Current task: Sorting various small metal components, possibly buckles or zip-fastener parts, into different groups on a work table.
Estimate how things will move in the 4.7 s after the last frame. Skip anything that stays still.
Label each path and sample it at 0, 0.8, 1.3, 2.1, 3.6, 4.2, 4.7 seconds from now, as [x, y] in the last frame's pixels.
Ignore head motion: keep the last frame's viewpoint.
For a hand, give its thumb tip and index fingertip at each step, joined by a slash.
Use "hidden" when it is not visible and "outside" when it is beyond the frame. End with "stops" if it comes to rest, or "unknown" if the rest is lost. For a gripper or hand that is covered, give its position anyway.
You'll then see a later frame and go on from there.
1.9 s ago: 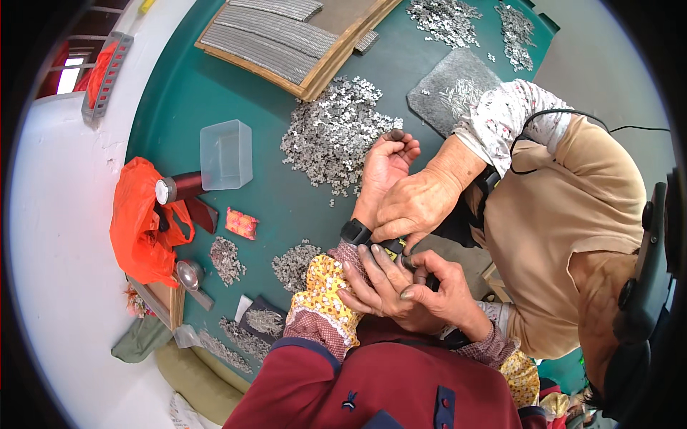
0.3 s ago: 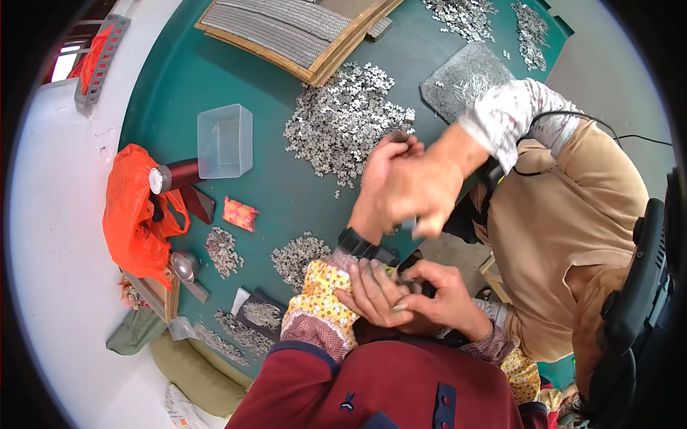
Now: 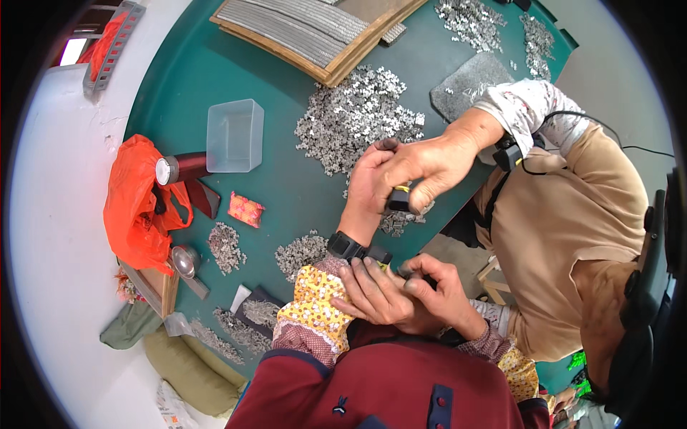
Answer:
orange plastic bag: [140, 204] [140, 204] [140, 204] [141, 213] [121, 243] [131, 229] [135, 228]
left hand: [386, 162]/[390, 152] [366, 209]/[368, 180] [286, 286]/[281, 272] [240, 366]/[243, 360] [211, 341]/[207, 334] [182, 308]/[170, 298] [187, 318]/[179, 311]

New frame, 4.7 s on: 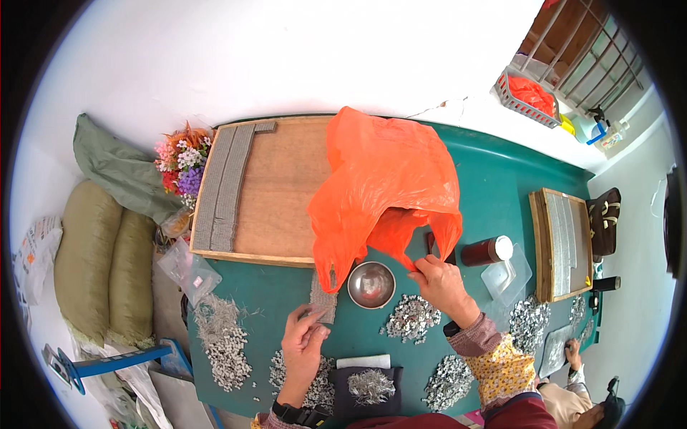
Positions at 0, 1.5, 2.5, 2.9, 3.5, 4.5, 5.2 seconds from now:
left hand: [323, 328]/[323, 312] [351, 289]/[349, 278] [359, 283]/[358, 275] [370, 294]/[367, 281] [365, 298]/[366, 275] [343, 300]/[335, 272] [269, 395]/[262, 385]
right hand: [413, 274]/[421, 271] [421, 297]/[427, 277] [402, 299]/[402, 262] [382, 297]/[368, 264] [377, 296]/[364, 259] [375, 293]/[365, 262] [385, 287]/[374, 268]

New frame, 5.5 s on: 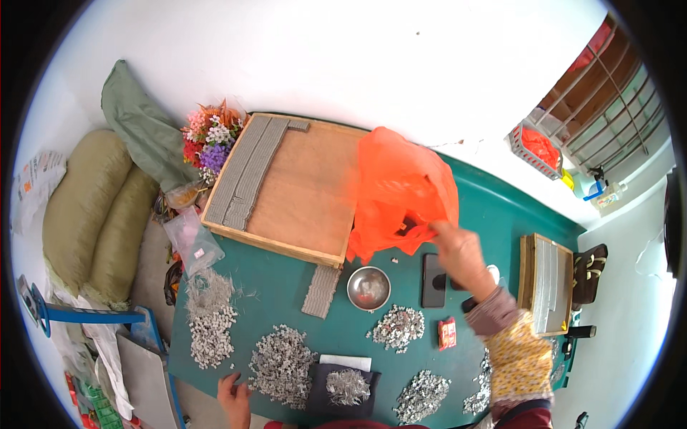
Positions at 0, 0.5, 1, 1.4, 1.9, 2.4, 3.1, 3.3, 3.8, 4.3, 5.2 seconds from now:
orange plastic bag: [403, 195] [456, 161] [418, 180] [411, 204] [399, 200] [433, 192] [416, 203] stops
left hand: [242, 387]/[238, 376] [243, 392]/[240, 384] [239, 386]/[234, 376] [237, 388]/[233, 380] [232, 386]/[229, 382] [239, 402]/[236, 397] [237, 387]/[236, 382] [238, 385]/[236, 379] [228, 401]/[228, 398] outside [247, 411]/[249, 410]
right hand: [442, 237]/[436, 226] [519, 184]/[514, 177] [434, 198]/[435, 176] [424, 256]/[420, 243] [422, 248]/[410, 221] [428, 227]/[422, 212] [452, 272]/[445, 260] [437, 328]/[432, 313] [388, 419]/[381, 409] [411, 415]/[405, 408] [357, 421]/[366, 418]

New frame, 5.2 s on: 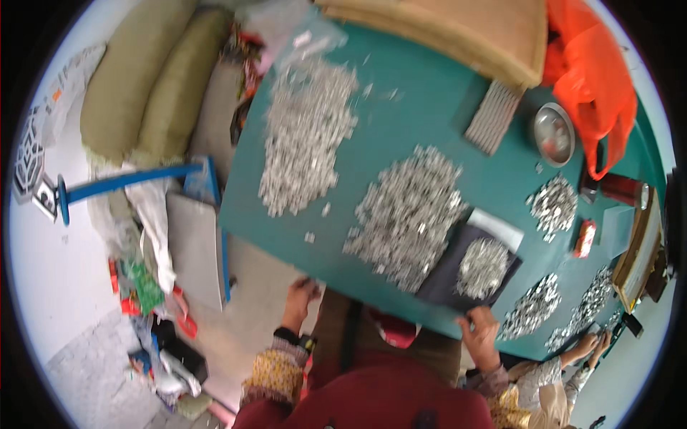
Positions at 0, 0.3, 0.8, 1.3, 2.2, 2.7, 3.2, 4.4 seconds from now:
left hand: [312, 281]/[314, 279] [308, 299]/[310, 297] [267, 298]/[268, 294] [297, 301]/[298, 296] [314, 264]/[316, 259] [312, 257]/[313, 255] [309, 253]/[310, 252] [314, 250]/[315, 250]
right hand: [457, 321]/[468, 319] [448, 336]/[454, 331] [359, 329]/[360, 300] [327, 275]/[319, 248] [368, 270]/[362, 245] [393, 340]/[393, 319] [433, 423]/outside [435, 387]/[463, 416]

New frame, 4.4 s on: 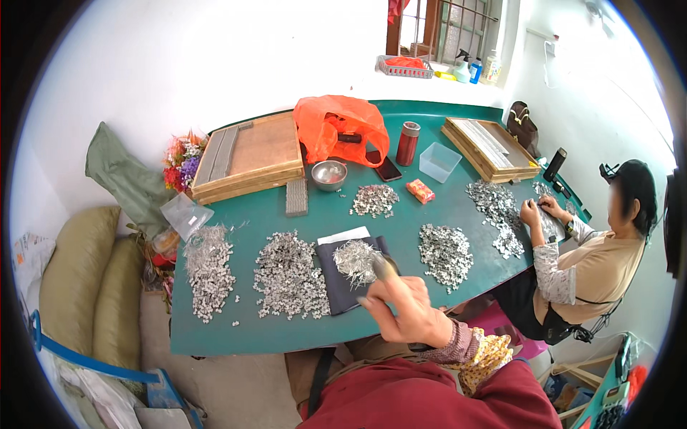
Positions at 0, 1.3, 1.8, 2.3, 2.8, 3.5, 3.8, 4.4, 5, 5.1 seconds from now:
left hand: [292, 409]/[294, 408] [243, 403]/[239, 400] [293, 338]/[293, 331] [346, 288]/[347, 275] [362, 271]/[357, 254] [304, 306]/[301, 294] [270, 326]/[258, 315] [272, 327]/[254, 317] stops
right hand: [365, 299]/[373, 257] [419, 283]/[425, 252] [382, 271]/[380, 255] [361, 280]/[358, 260] [385, 285]/[381, 270] [384, 270]/[377, 262] [391, 212]/[388, 203] [381, 178]/[394, 161] stops

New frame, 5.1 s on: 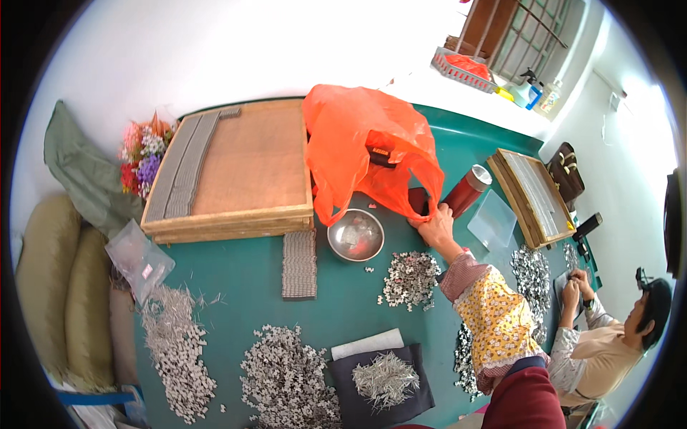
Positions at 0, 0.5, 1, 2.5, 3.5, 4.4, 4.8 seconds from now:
left hand: outside outside/[242, 424] outside/[244, 424] [265, 425]/[256, 420] [270, 425]/[264, 422] outside [196, 400]/[190, 399]
right hand: [408, 220]/[429, 202] [387, 232]/[406, 194] [398, 234]/[406, 209] [411, 366]/[410, 352] [438, 392]/[434, 387] [405, 407]/[401, 404] [423, 403]/[418, 399]

